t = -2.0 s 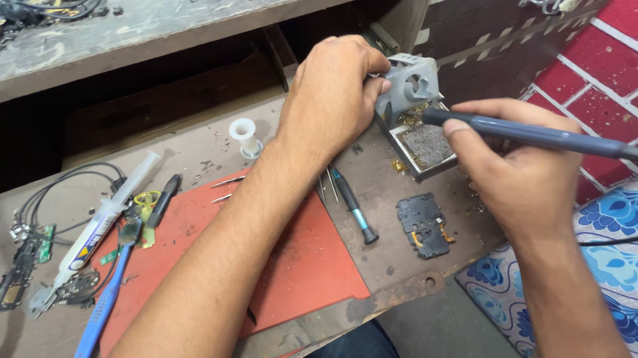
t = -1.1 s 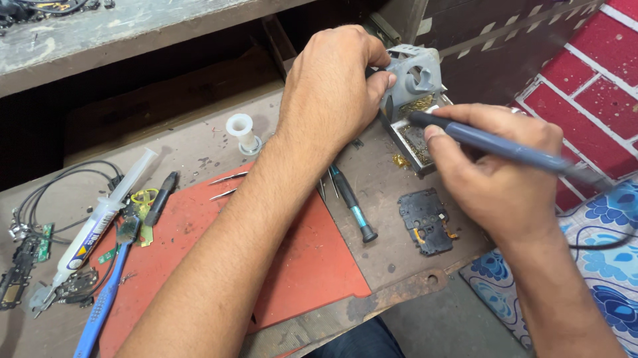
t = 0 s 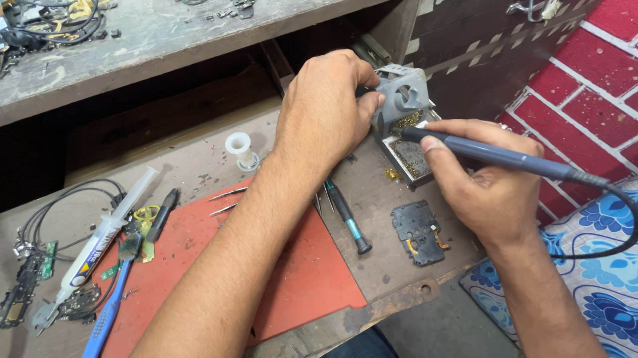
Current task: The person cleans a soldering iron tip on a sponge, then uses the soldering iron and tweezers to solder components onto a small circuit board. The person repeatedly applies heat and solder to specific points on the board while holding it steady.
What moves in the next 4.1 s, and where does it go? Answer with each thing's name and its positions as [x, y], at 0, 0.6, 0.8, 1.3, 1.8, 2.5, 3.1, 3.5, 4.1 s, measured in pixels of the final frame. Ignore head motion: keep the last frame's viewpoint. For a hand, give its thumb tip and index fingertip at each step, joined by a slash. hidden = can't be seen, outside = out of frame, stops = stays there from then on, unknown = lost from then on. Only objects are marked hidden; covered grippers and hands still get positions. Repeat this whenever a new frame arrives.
blue soldering iron: [478, 151] [497, 146] [479, 145] [486, 151] [471, 149] [469, 150] [469, 149] [465, 153] [470, 150]
right hand: [431, 143]/[430, 125] [440, 132]/[439, 119] [437, 133]/[441, 118] [430, 137]/[429, 119] [430, 138]/[435, 120] [427, 136]/[431, 120] [428, 139]/[433, 116] [423, 139]/[425, 123] [430, 135]/[430, 119]

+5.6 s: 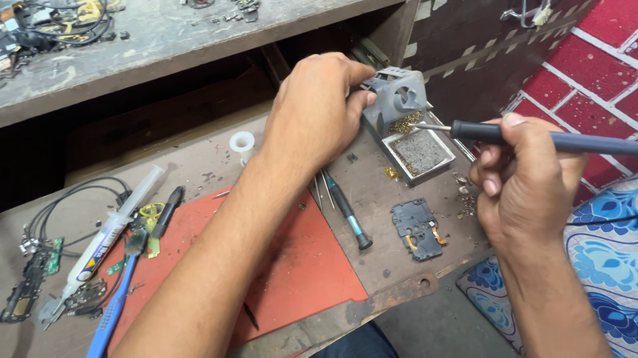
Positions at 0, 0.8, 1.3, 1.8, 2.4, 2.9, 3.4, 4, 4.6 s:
blue soldering iron: [538, 138] [386, 197] [347, 205] [330, 204] [323, 207] [325, 207] [364, 151] [351, 179] [334, 192]
thin black audio cable: [72, 201] [72, 201] [72, 201] [66, 185] outside outside [102, 269] [104, 282] [137, 235]
left hand: [374, 93]/[373, 70] [147, 165]/[150, 157] [104, 190]/[116, 173] [64, 230]/[93, 219] outside outside [71, 261]/[68, 254] [65, 278]/[68, 240] [142, 263]/[128, 266]
right hand: [514, 119]/[501, 128] [342, 187]/[330, 167] [305, 192]/[298, 172] [285, 191]/[278, 174] [277, 196]/[271, 179] [280, 194]/[273, 177] [367, 161]/[354, 146] [335, 177]/[328, 155] [306, 180]/[299, 160]

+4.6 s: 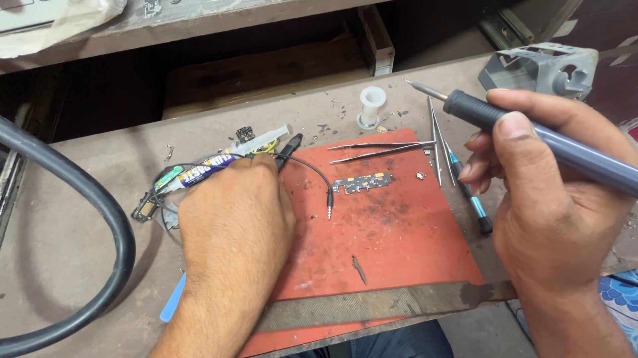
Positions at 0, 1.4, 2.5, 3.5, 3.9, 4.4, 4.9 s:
blue soldering iron: [543, 139] [473, 180] [452, 188] [454, 186] [460, 201] [476, 198] [461, 199]
thin black audio cable: [274, 157] [199, 208] [202, 215] [207, 219] [202, 261] [204, 270] [212, 271]
left hand: [276, 184]/[262, 184] [341, 187]/[341, 155] [357, 193]/[345, 143] [364, 190]/[346, 143] [365, 194]/[349, 141] [365, 197]/[346, 147] [365, 196]/[341, 147]
right hand: [510, 120]/[498, 99] [414, 162]/[401, 131] [378, 193]/[379, 152] [382, 191]/[393, 145] [388, 197]/[402, 150] [407, 184]/[425, 143] [393, 196]/[412, 148]

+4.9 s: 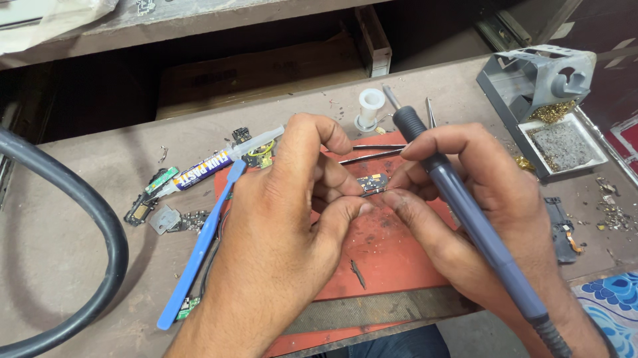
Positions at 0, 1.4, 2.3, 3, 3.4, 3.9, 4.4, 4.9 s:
blue soldering iron: [459, 202] [471, 191] [481, 191] [570, 162] [578, 172] [535, 109] [511, 94] [510, 97]
thin black audio cable: [205, 278] [203, 280] [204, 278] [264, 319] [278, 299] [283, 282] [283, 280] [283, 274]
left hand: [362, 200]/[337, 150] [357, 210]/[350, 161] [353, 210]/[343, 148] [340, 178]/[331, 127] [333, 167]/[334, 130] [325, 165]/[325, 154] [325, 162]/[325, 152] [324, 148]/[327, 140]
right hand: [390, 199]/[409, 151] [395, 194]/[417, 142] [406, 188]/[429, 145] [581, 132]/[525, 148] [588, 150]/[524, 155] [483, 106]/[478, 99] [449, 101]/[445, 99] [446, 102]/[444, 100]

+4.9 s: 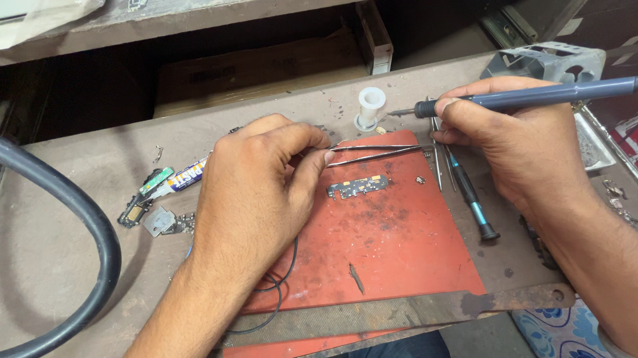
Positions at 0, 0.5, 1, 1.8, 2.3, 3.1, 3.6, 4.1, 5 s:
blue soldering iron: [518, 99] [520, 100] [551, 106] [518, 172] [509, 192] [505, 201] [502, 204] [501, 204] [506, 200]
thin black audio cable: [277, 285] [277, 286] [274, 299] [277, 306] stops
left hand: [321, 152]/[324, 144] [320, 154]/[323, 146] [328, 175]/[335, 164] [332, 194]/[339, 187] [341, 196]/[351, 183] [337, 197]/[350, 182] [338, 198]/[351, 181] [338, 198]/[352, 183] [337, 198]/[349, 186]
right hand: [450, 104]/[448, 102] [452, 106]/[447, 105] [506, 97]/[494, 98] [451, 172]/[437, 160] [440, 193]/[424, 167] [432, 207]/[419, 187] [428, 213]/[419, 191] [427, 214]/[417, 192] [428, 204]/[418, 182]

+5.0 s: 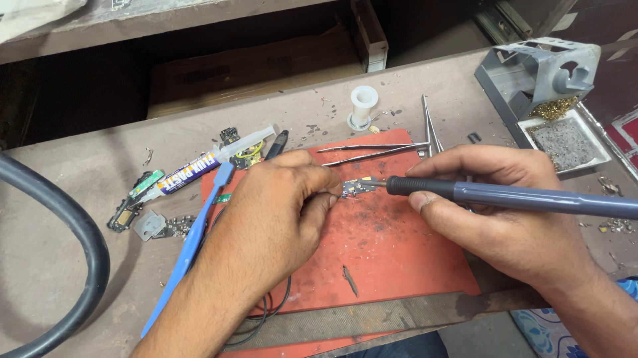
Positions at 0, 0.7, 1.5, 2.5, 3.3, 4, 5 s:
blue soldering iron: [496, 196] [497, 196] [483, 212] [446, 238] [447, 237] [446, 238] [493, 222]
left hand: [328, 198]/[340, 185] [329, 192]/[338, 183] [330, 196]/[336, 187] [324, 197]/[332, 184] [341, 199]/[348, 184] [338, 194]/[339, 184] [334, 196]/[336, 195]
right hand: [419, 201]/[409, 180] [421, 204]/[409, 180] [409, 195]/[391, 170] [395, 220]/[384, 199] [393, 219]/[383, 202] [392, 219]/[382, 199] [421, 212]/[408, 184]

